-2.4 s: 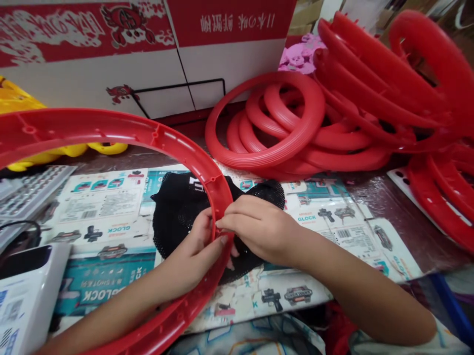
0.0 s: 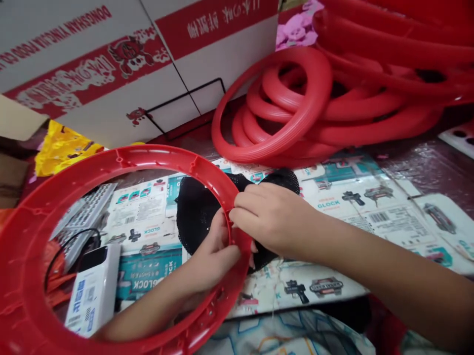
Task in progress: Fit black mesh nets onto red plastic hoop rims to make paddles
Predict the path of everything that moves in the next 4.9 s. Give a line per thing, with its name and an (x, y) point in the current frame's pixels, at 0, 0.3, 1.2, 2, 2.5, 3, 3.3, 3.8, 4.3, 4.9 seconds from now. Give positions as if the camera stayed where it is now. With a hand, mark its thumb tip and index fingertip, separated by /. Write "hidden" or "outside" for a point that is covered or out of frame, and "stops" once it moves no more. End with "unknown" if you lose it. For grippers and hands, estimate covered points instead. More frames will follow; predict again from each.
red plastic hoop rim: (122, 258) (124, 257) (123, 262) (120, 268) (129, 271) (123, 274) (124, 281) (119, 285) (119, 285) (118, 280)
left hand: (245, 249)/(240, 215) (250, 248)/(238, 212) (244, 250)/(237, 216) (248, 243)/(240, 222) (243, 234)/(240, 214) (231, 219)/(230, 210) (227, 215)/(229, 207) stops
right hand: (239, 218)/(238, 222) (238, 218)/(242, 222) (241, 220)/(242, 224) (240, 220)/(242, 225) (233, 219)/(235, 220) (218, 278)/(225, 275) (216, 276)/(215, 274) (212, 276)/(213, 276) (216, 279)/(211, 276) (215, 276)/(216, 275)

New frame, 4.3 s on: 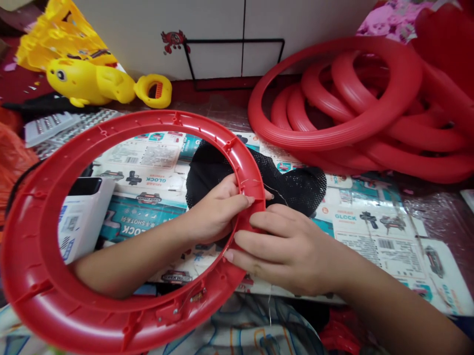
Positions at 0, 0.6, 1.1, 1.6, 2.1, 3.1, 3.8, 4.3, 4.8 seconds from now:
red plastic hoop rim: (136, 231) (136, 225) (135, 210) (137, 211) (144, 208) (147, 219) (157, 217) (175, 201) (174, 208)
left hand: (263, 195)/(262, 188) (262, 194)/(260, 187) (271, 208)/(264, 188) (271, 228)/(269, 199) (268, 245)/(277, 214) (276, 235)/(276, 216) (276, 250)/(280, 234) (271, 241)/(278, 231) unknown
right hand: (241, 258)/(231, 252) (240, 254)/(233, 252) (270, 200)/(270, 183) (281, 202)/(269, 206) (280, 207)/(265, 217) (275, 218)/(265, 225) (273, 229)/(273, 241) (269, 238)/(287, 252) (269, 226)/(277, 236)

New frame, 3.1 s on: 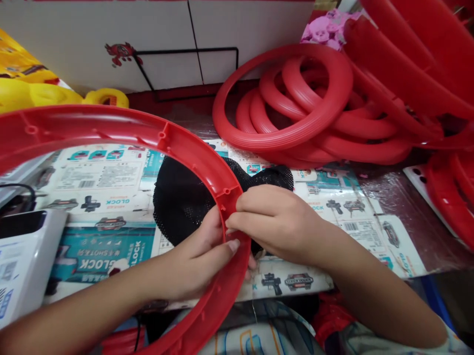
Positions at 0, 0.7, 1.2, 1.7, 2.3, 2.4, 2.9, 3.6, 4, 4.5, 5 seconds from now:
red plastic hoop rim: (85, 248) (103, 243) (124, 222) (124, 229) (126, 240) (122, 241) (106, 261) (107, 262) (113, 261) (103, 262) (110, 262)
left hand: (241, 236)/(244, 217) (245, 250)/(251, 234) (242, 242)/(251, 230) unknown
right hand: (235, 220)/(232, 228) (239, 230)/(243, 242) (242, 239)/(257, 251) (240, 227)/(248, 236) (238, 207)/(237, 215) (236, 208)/(235, 214) (237, 208)/(239, 212) (240, 208)/(241, 214) (237, 213)/(246, 217) (242, 210)/(244, 219) (241, 210)/(240, 216)

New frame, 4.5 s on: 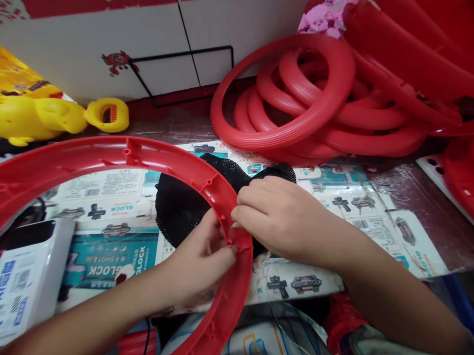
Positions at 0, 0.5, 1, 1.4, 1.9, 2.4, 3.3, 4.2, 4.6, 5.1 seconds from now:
red plastic hoop rim: (100, 271) (107, 271) (100, 279) (106, 276) (113, 275) (110, 275) (109, 276) (104, 277) (111, 275) (110, 275)
left hand: (244, 244)/(244, 218) (257, 265)/(259, 239) (242, 230)/(237, 211) (249, 272)/(253, 240) (251, 245)/(246, 224) (246, 277)/(257, 239) (252, 281)/(257, 230) (240, 269)/(249, 234) (242, 280)/(255, 237) (239, 283)/(254, 245)
right hand: (241, 212)/(244, 221) (240, 212)/(240, 217) (237, 210)/(241, 210) (240, 214)/(239, 221) (239, 217)/(238, 222) (243, 218)/(243, 228) (239, 226)/(241, 233) (243, 234)/(250, 246) (240, 237)/(246, 244) (243, 242)/(249, 256)

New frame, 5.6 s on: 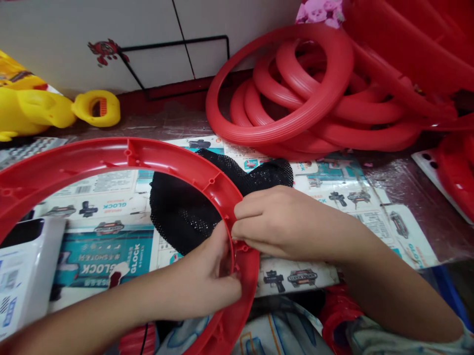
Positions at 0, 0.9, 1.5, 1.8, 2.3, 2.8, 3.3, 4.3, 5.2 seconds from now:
red plastic hoop rim: (104, 274) (106, 268) (115, 266) (108, 266) (110, 263) (113, 267) (123, 262) (122, 271) (128, 270)
left hand: (238, 277)/(253, 233) (252, 262)/(250, 228) (247, 269)/(251, 233) (237, 264)/(247, 220) (239, 267)/(246, 223) (255, 281)/(252, 243) (242, 269)/(236, 214) (251, 277)/(245, 217) (256, 287)/(257, 242)
right hand: (241, 233)/(249, 242) (237, 222)/(246, 231) (241, 222)/(251, 234) (238, 222)/(249, 233) (241, 219)/(235, 230) (243, 219)/(244, 233) (243, 217)/(244, 230) (232, 209)/(229, 217) (242, 203)/(239, 214)

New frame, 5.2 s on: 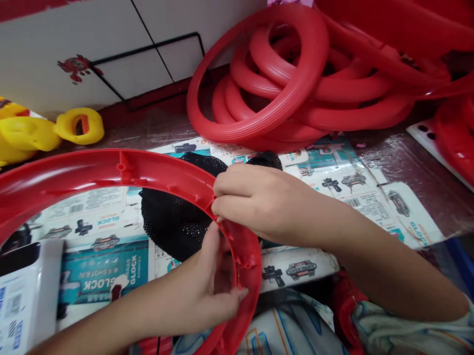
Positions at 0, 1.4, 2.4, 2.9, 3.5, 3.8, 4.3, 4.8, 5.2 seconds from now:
red plastic hoop rim: (107, 284) (73, 304) (91, 286) (91, 292) (91, 291) (95, 293) (96, 296) (84, 294) (98, 287)
left hand: (249, 285)/(248, 239) (237, 221)/(231, 206) (234, 278)/(250, 233) (234, 282)/(250, 232) (246, 281)/(253, 235) (237, 315)/(255, 239) (243, 252)/(244, 225) (244, 262)/(243, 242) (245, 266)/(246, 224)
right hand: (223, 202)/(225, 213) (216, 200)/(231, 198) (228, 217)/(227, 231) (226, 225)/(232, 239) (226, 227)/(230, 238) (229, 230)/(231, 244) (223, 231)/(237, 242) (225, 218)/(233, 227) (224, 211)/(233, 221)

